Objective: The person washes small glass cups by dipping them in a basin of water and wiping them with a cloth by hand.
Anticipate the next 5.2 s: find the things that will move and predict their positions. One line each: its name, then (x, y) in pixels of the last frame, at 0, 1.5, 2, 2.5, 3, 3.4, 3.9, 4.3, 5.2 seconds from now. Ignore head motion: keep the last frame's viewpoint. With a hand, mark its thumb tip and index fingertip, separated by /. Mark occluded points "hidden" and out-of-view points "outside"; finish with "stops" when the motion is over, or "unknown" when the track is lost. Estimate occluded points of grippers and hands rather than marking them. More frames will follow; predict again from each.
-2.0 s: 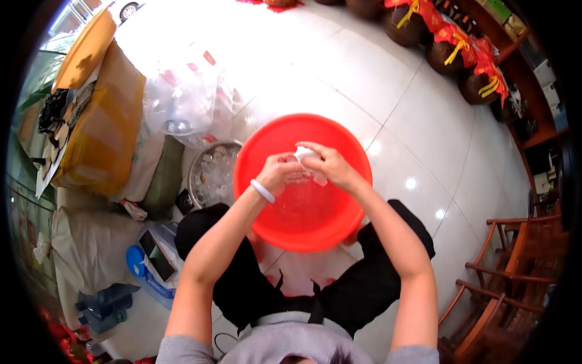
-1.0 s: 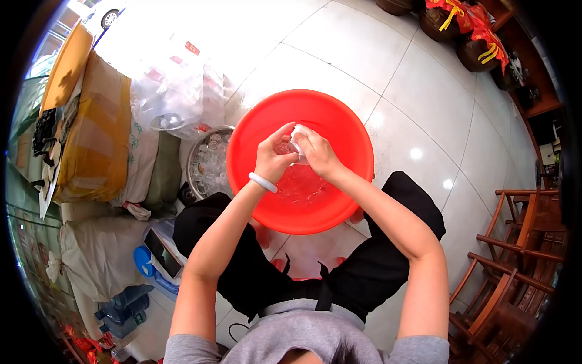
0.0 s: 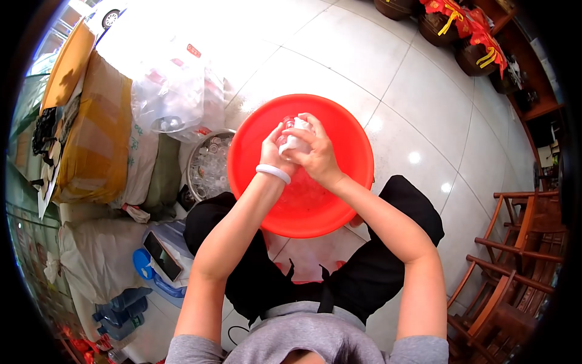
small clear glass bottle: (288, 132) (294, 156) (299, 164) (304, 162) (291, 145) (291, 164) (275, 159) (274, 158) (284, 177)
white cloth: (296, 139) (299, 138) (295, 147) (309, 156) (309, 140) (297, 153) (318, 186) (311, 200) (307, 180)
left hand: (281, 125)/(297, 120) (291, 133)/(307, 135) (296, 142)/(310, 147) (308, 159)/(307, 153) (280, 134)/(298, 136) (295, 140)/(309, 147) (275, 148)/(279, 147) (274, 145)/(276, 144) (280, 180)/(277, 171)
right hand: (289, 151)/(290, 131) (305, 124)/(297, 108) (302, 143)/(301, 129) (309, 144)/(310, 162) (307, 130)/(298, 144) (294, 154)/(300, 135) (308, 173)/(309, 166) (310, 195)/(308, 181) (310, 188)/(315, 177)

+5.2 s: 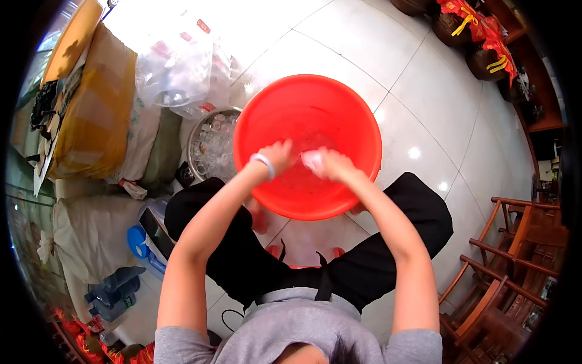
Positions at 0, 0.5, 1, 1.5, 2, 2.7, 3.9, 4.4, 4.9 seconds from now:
small clear glass bottle: (290, 157) hidden hidden hidden (293, 147) (301, 143) (312, 154) (300, 133) (295, 134)
white cloth: (313, 162) (309, 168) (307, 177) (308, 186) (310, 158) (333, 130) (319, 120) (316, 141) (320, 141)
left hand: (286, 159)/(283, 151) (284, 178)/(282, 168) (282, 182)/(282, 174) (284, 182)/(283, 174) (300, 157)/(293, 145) (296, 127)/(308, 135) (307, 130)/(329, 143) (291, 120)/(313, 126) (281, 121)/(300, 124)
right hand: (315, 170)/(321, 160) (314, 191)/(317, 173) (311, 192)/(315, 179) (313, 196)/(315, 184) (308, 167)/(311, 155) (342, 120)/(331, 125) (323, 121)/(314, 129) (308, 154)/(316, 127) (308, 144)/(316, 136)

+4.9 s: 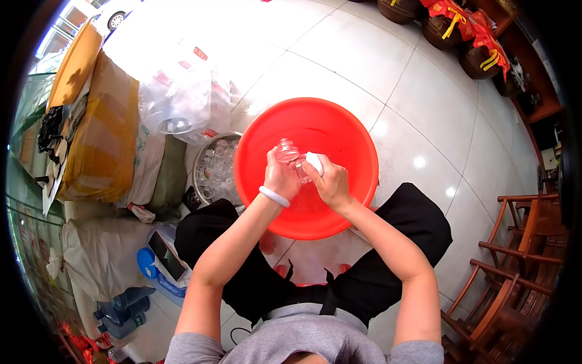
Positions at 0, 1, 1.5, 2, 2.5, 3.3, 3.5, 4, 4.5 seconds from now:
small clear glass bottle: (291, 157) (306, 177) (316, 175) (303, 180) (305, 178) (324, 165) (326, 163) (319, 167) (305, 169)
white cloth: (314, 164) (337, 193) (334, 197) (334, 196) (334, 193) (338, 173) (348, 167) (343, 164) hidden
left hand: (277, 146)/(295, 147) (305, 184)/(301, 176) (317, 177)/(313, 174) (303, 185)/(302, 181) (307, 175)/(305, 178) (317, 154)/(325, 155) (307, 153)/(318, 155) (319, 150)/(330, 155) (311, 172)/(310, 164)
right hand: (303, 167)/(310, 159) (338, 198)/(342, 197) (333, 202)/(341, 196) (335, 198)/(341, 199) (340, 193)/(339, 188) (326, 180)/(333, 174) (335, 165)/(336, 172) (336, 167)/(339, 163) (342, 193)/(347, 194)

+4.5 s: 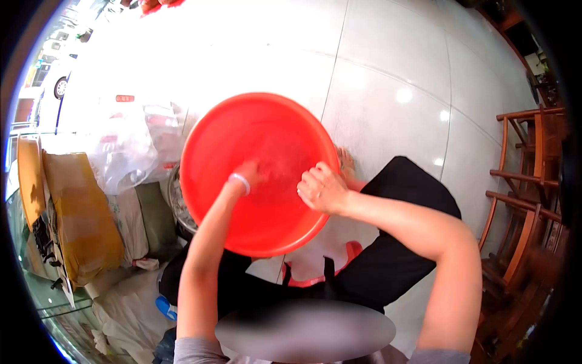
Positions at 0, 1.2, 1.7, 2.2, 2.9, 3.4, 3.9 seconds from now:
small clear glass bottle: (262, 170) (241, 215) (241, 206) (247, 218) (228, 202) (241, 206) (235, 189)
white cloth: hidden (301, 188) (234, 187) (239, 204) (216, 200) (222, 190) (216, 202)
left hand: (269, 172)/(266, 162) (241, 219)/(247, 182) (246, 207)/(244, 174) (252, 218)/(254, 193) (211, 180)/(228, 179) (218, 175)/(245, 179) (213, 171)/(236, 169)
right hand: (304, 190)/(310, 189) (299, 188)/(306, 186) (237, 190)/(233, 183) (241, 207)/(233, 206) (235, 208)/(220, 203) (237, 198)/(229, 198) (227, 209)/(219, 197)

